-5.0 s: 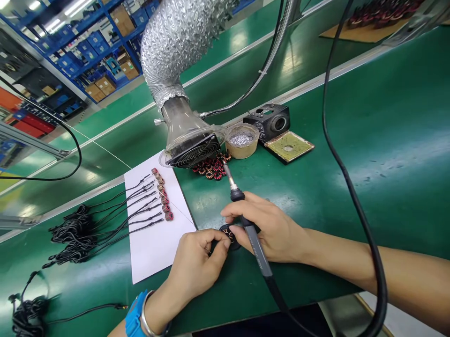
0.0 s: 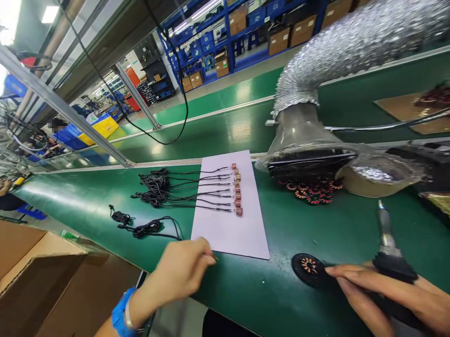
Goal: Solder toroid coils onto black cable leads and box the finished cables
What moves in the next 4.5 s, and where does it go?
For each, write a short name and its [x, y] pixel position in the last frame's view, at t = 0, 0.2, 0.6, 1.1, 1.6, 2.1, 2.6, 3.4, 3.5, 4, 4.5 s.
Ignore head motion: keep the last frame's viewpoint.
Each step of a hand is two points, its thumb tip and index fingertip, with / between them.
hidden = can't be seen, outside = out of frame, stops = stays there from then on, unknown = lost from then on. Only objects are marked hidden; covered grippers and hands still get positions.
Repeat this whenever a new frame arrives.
soldering iron: hidden [390, 298] [390, 287] [362, 272] [355, 264] [353, 269] [361, 274] [352, 280] [352, 278] [361, 284] [350, 288]
bundled black cable: [149, 228] [184, 239] [195, 268] [210, 245] [256, 241] [209, 240] [204, 236] [196, 244] [198, 242] [201, 239] [206, 239]
left hand: [205, 258]/[207, 264] [187, 234]/[187, 232] [301, 254]/[296, 252] [300, 247]/[294, 267] [300, 250]/[297, 260] [295, 241]/[290, 244] [311, 252]/[298, 265] [302, 263]/[306, 272] [302, 263]/[301, 273] [296, 253]/[295, 263] [294, 253]/[291, 262]

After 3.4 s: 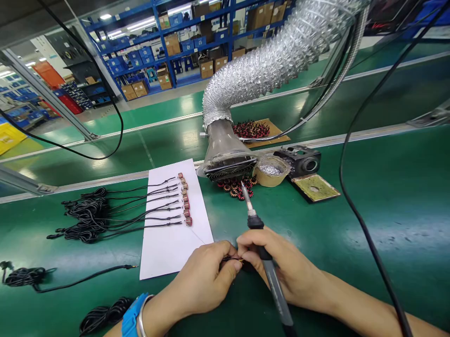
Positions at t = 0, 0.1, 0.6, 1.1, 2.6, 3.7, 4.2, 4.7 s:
soldering iron: [269, 267] [269, 265] [274, 267] [270, 273] [337, 270] [353, 309] [324, 285] [270, 281]
bundled black cable: [107, 315] [106, 313] [108, 311] [110, 310] [121, 307] stops
left hand: [239, 263]/[244, 269] [239, 263]/[241, 272] [235, 254]/[236, 264] [234, 254]/[233, 264] [233, 250]/[233, 259] [235, 250]/[234, 261] [237, 249]/[235, 261] [240, 253]/[237, 264]
right hand: [248, 256]/[239, 251] [249, 255]/[241, 251] [252, 255]/[244, 252] [251, 258]/[239, 250] [298, 257]/[287, 252] [305, 289]/[293, 270] [285, 260]/[274, 246] [253, 258]/[237, 255]

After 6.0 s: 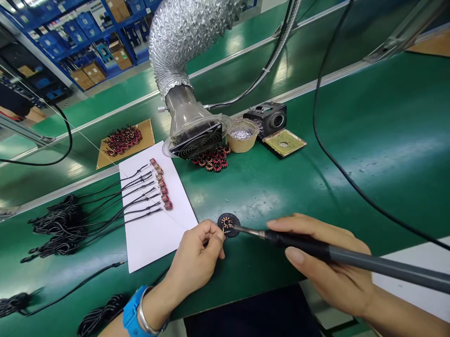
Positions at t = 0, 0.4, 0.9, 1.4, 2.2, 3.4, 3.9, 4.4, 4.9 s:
soldering iron: [330, 253] [327, 250] [325, 265] [332, 268] [254, 233] [258, 249] [266, 245] [324, 221] [324, 226]
bundled black cable: [102, 315] [103, 315] [104, 314] [105, 313] [102, 314] [104, 312] [108, 312] [118, 307] [122, 304]
left hand: [221, 232]/[222, 246] [220, 231]/[221, 245] [221, 231]/[223, 246] [222, 231]/[223, 247] [218, 225]/[219, 246] [221, 226]/[222, 245] [228, 227]/[223, 236] [229, 221]/[225, 230] [230, 221]/[226, 231]
right hand: [288, 243]/[271, 231] [282, 244]/[271, 235] [285, 255]/[268, 244] [294, 255]/[275, 242] [232, 221]/[221, 221] [234, 233]/[223, 228] [247, 231]/[227, 229] [286, 218]/[273, 211] [287, 223]/[275, 217]

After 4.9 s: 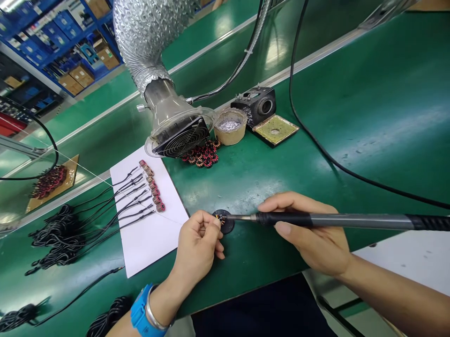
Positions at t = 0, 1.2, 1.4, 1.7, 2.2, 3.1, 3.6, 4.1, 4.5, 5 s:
soldering iron: [313, 220] [326, 236] [327, 237] [327, 238] [329, 238] [326, 237] [332, 237] [334, 232] [296, 156] [243, 225]
bundled black cable: [110, 317] [116, 311] [117, 310] [117, 310] [117, 309] [117, 310] [117, 309] [116, 310] [117, 310] [108, 315]
left hand: [221, 219]/[218, 229] [224, 218]/[219, 229] [224, 218]/[219, 229] [224, 218]/[219, 229] [221, 217]/[219, 229] [223, 218]/[220, 229] [223, 217]/[220, 229] [221, 217]/[219, 228] [217, 214]/[216, 227] [221, 232]/[215, 220]
right hand: [275, 219]/[263, 213] [280, 233]/[265, 223] [283, 235]/[266, 224] [281, 235]/[265, 225] [284, 234]/[268, 224] [280, 234]/[263, 224] [284, 233]/[269, 223] [285, 229]/[271, 217] [260, 147]/[254, 127] [230, 225]/[219, 221]

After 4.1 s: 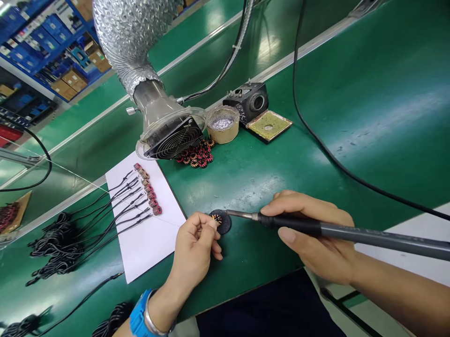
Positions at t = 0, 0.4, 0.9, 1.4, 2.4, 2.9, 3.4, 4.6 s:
soldering iron: [328, 230] [288, 153] [239, 226] [241, 216] [226, 227] [227, 221] [226, 211] [215, 221]
copper-wound toroid coil: [217, 220] [217, 220] [215, 224] [225, 227] [200, 232] [204, 234] [211, 221] [204, 238]
bundled black cable: [112, 321] [113, 321] [106, 325] [93, 336] outside outside outside outside
left hand: [217, 218]/[216, 230] [213, 216]/[213, 228] [219, 234]/[212, 221] [214, 239]/[210, 228] [194, 235]/[204, 234] [190, 236]/[199, 234] [193, 237]/[202, 236] [194, 243]/[200, 240]
right hand: [280, 229]/[265, 218] [252, 145]/[244, 126] [227, 225]/[216, 223] [231, 229]/[214, 216] [210, 224]/[195, 231] [208, 236]/[196, 227] [202, 234]/[198, 215] [208, 260]/[190, 225]

